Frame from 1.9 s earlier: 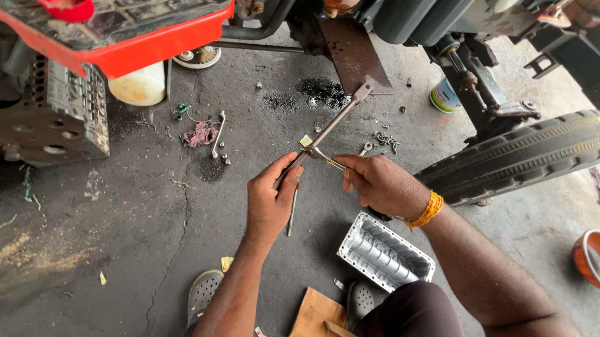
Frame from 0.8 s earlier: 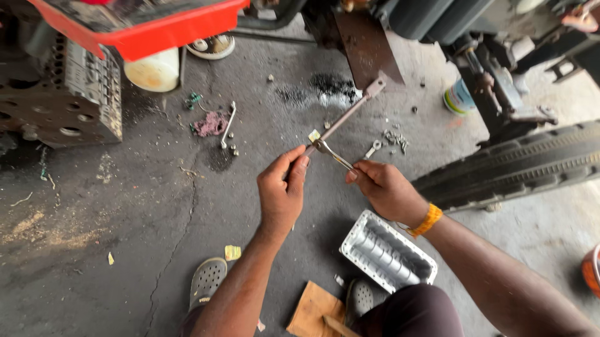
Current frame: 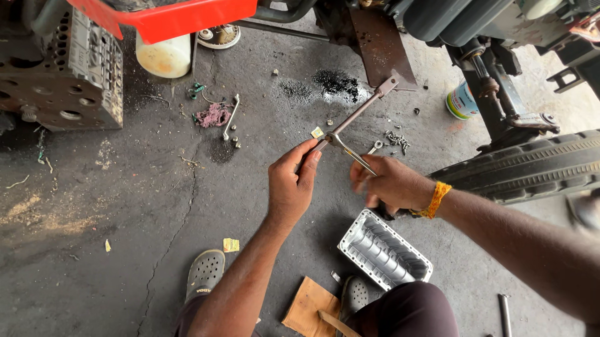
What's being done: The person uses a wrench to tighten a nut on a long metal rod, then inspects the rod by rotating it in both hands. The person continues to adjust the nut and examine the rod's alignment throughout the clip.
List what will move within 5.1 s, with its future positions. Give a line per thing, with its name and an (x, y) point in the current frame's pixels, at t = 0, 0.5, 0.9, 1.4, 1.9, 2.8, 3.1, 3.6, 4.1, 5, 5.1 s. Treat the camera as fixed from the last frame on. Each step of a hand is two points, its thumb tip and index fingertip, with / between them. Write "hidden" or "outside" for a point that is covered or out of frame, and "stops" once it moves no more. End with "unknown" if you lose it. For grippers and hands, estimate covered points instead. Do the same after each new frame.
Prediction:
long metal rod with clevis end and nut: (343, 125) (340, 127) (340, 125) (336, 128) (352, 123) (370, 136) (370, 136) (363, 133) stops
steel combination wrench: (356, 157) (355, 162) (348, 162) (346, 166) (365, 150) (396, 170) (394, 173) (385, 176) (380, 175) (386, 192) (384, 191)
left hand: (317, 153)/(316, 140) (312, 152)/(313, 142) (309, 151)/(310, 142) (308, 151)/(308, 142) (326, 155)/(326, 143) (366, 188)/(370, 174) (370, 190)/(373, 176) (364, 189)/(358, 174) (361, 185)/(352, 172) (355, 173)/(364, 170) (355, 175)/(356, 160)
right hand: (362, 188)/(361, 185) (366, 186)/(367, 188) (358, 191)/(359, 190) (357, 192)/(357, 191) (385, 170)/(384, 169) (412, 187)/(413, 187) (404, 189)/(407, 193) (397, 195)/(401, 194) (383, 195)/(388, 194) (394, 207)/(389, 204) (389, 208)/(390, 198)

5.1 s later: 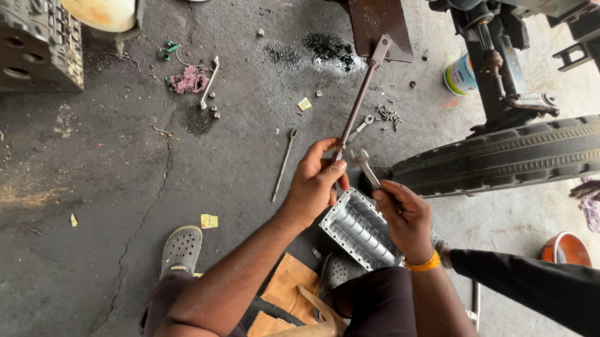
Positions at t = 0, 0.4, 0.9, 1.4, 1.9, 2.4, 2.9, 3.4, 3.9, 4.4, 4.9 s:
long metal rod with clevis end and nut: (354, 112) (353, 114) (349, 118) (347, 118) (347, 121) (351, 121) (357, 126) (345, 118) (341, 154) (360, 101) (352, 125)
steel combination wrench: (373, 178) (377, 167) (368, 154) (368, 160) (374, 153) (371, 151) (333, 112) (325, 127) (317, 141) (362, 149) (412, 158)
left hand: (342, 162)/(344, 144) (340, 167)/(338, 142) (340, 164)/(341, 145) (339, 161)/(342, 146) (339, 195)/(360, 171) (347, 191)/(347, 177) (357, 185)/(357, 176) (358, 183)/(344, 165) (336, 194)/(346, 158) (342, 193)/(351, 169) (342, 181)/(341, 148)
right hand: (377, 197)/(379, 186) (391, 180)/(395, 168) (387, 164)/(390, 159) (382, 168)/(389, 162) (468, 127)/(464, 153) (401, 106)/(440, 140) (250, 106)/(281, 99) (237, 129)/(241, 122) (234, 81)/(272, 108) (239, 100)/(229, 105) (506, 160)/(483, 158)

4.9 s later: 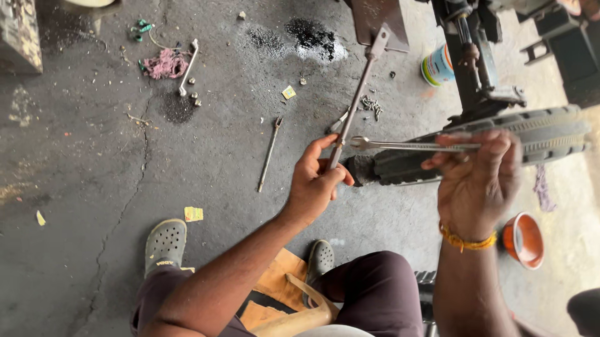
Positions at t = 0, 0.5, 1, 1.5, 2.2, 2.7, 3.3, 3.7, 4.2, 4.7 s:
long metal rod with clevis end and nut: (352, 114) (353, 112) (352, 112) (357, 110) (359, 103) (360, 104) (368, 91) (359, 104) (371, 74) (374, 106)
steel combination wrench: (412, 146) (393, 163) (393, 157) (398, 150) (398, 136) (386, 129) hidden hidden hidden hidden
left hand: (342, 169)/(339, 136) (334, 151)/(345, 135) (333, 148)/(344, 134) (338, 152)/(344, 137) (343, 181)/(364, 153) (346, 180)/(355, 165) (372, 166)/(375, 175) (372, 164)/(362, 159) (366, 163)/(373, 143) (371, 167)/(381, 138)
right hand: (499, 147)/(478, 146) (455, 184)/(440, 174) (461, 178)/(445, 168) (464, 163)/(451, 154) (535, 82)/(479, 131) (424, 54)/(429, 99) (227, 91)/(259, 91) (232, 111)/(259, 107) (217, 59)/(214, 56) unknown

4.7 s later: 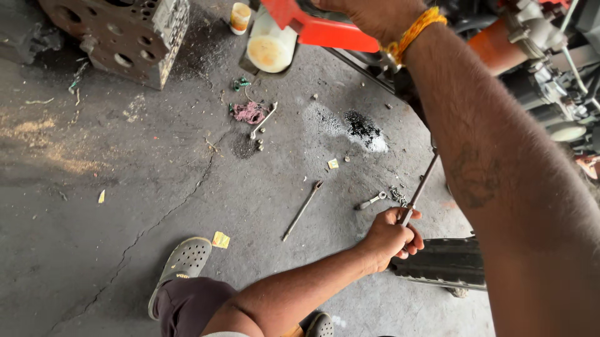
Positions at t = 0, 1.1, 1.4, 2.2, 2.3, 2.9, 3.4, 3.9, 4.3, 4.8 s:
long metal rod with clevis end and nut: (419, 190) (419, 178) (403, 178) (409, 181) (409, 181) (409, 181) (408, 182) (407, 179) (405, 179) (408, 184)
steel combination wrench: hidden (396, 60) (446, 211) (428, 225) (424, 228) (433, 237) (409, 244) (404, 259) (415, 252) (426, 231)
left hand: (408, 239)/(419, 218) (411, 228)/(415, 210) (382, 187)/(396, 204) (381, 185)/(395, 210) (381, 185)/(394, 211) (384, 185)/(394, 212) (382, 191)/(396, 216) (391, 201)/(392, 218) (389, 209)/(389, 218) (402, 214)/(394, 218)

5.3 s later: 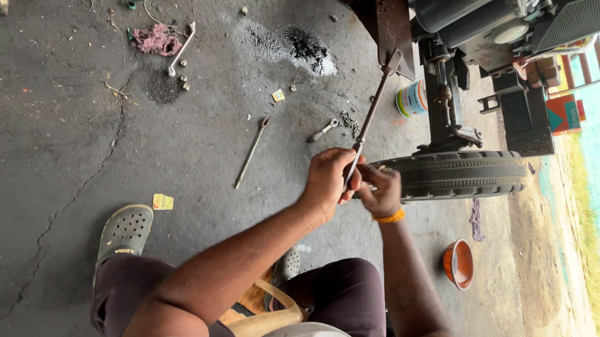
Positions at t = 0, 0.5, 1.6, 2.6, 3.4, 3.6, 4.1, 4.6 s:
long metal rod with clevis end and nut: (368, 120) (368, 120) (368, 122) (367, 118) (358, 154) (360, 148) (372, 94) (376, 89)
steel combination wrench: (373, 186) (375, 180) (403, 193) (394, 112) (368, 116) (360, 117) hidden hidden
left hand: (352, 153)/(361, 165) (349, 149)/(362, 163) (353, 155)/(361, 169) (349, 149)/(356, 166) (358, 149)/(372, 165) (364, 153)/(373, 165) (366, 160)/(366, 167) (359, 160)/(359, 167)
right hand: (357, 179)/(359, 155) (361, 174)/(363, 150) (488, 170)/(445, 182) (468, 34)/(424, 83) (370, 31)/(352, 33) (341, 31)/(331, 42) (276, 84)/(273, 88) (248, 78)/(262, 83)

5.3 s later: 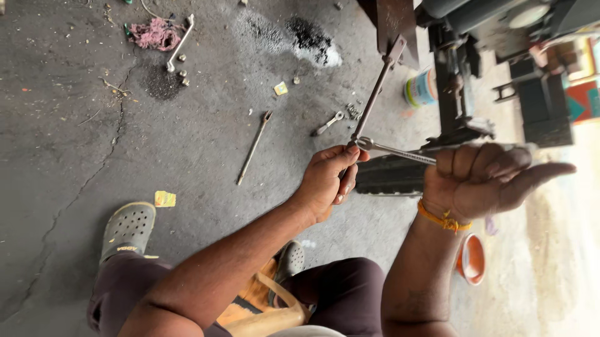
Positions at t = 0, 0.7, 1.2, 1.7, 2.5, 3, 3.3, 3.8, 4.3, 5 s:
long metal rod with clevis end and nut: (367, 110) (370, 109) (371, 111) (382, 81) (367, 115) (376, 105) (375, 105) (377, 102) (381, 104) (376, 95)
steel combination wrench: (412, 156) (406, 142) (399, 125) hidden hidden (418, 146) (418, 149) (415, 144) (410, 128) hidden
left hand: (355, 148)/(366, 161) (360, 150)/(368, 162) (368, 153)/(373, 161) (367, 153)/(368, 163) (360, 152)/(369, 162) (363, 145)/(373, 159) (363, 146)/(373, 159) (364, 147)/(374, 158) (372, 152)/(380, 161) (369, 157)/(365, 167)
right hand: (571, 177)/(496, 185) (563, 141)/(494, 154) (511, 41)/(463, 102) (252, 70)/(279, 77) (592, 105)/(508, 140) (570, 161)/(503, 169) (567, 160)/(503, 168) (567, 149)/(502, 158) (555, 81)/(492, 113) (247, 116)/(272, 112)

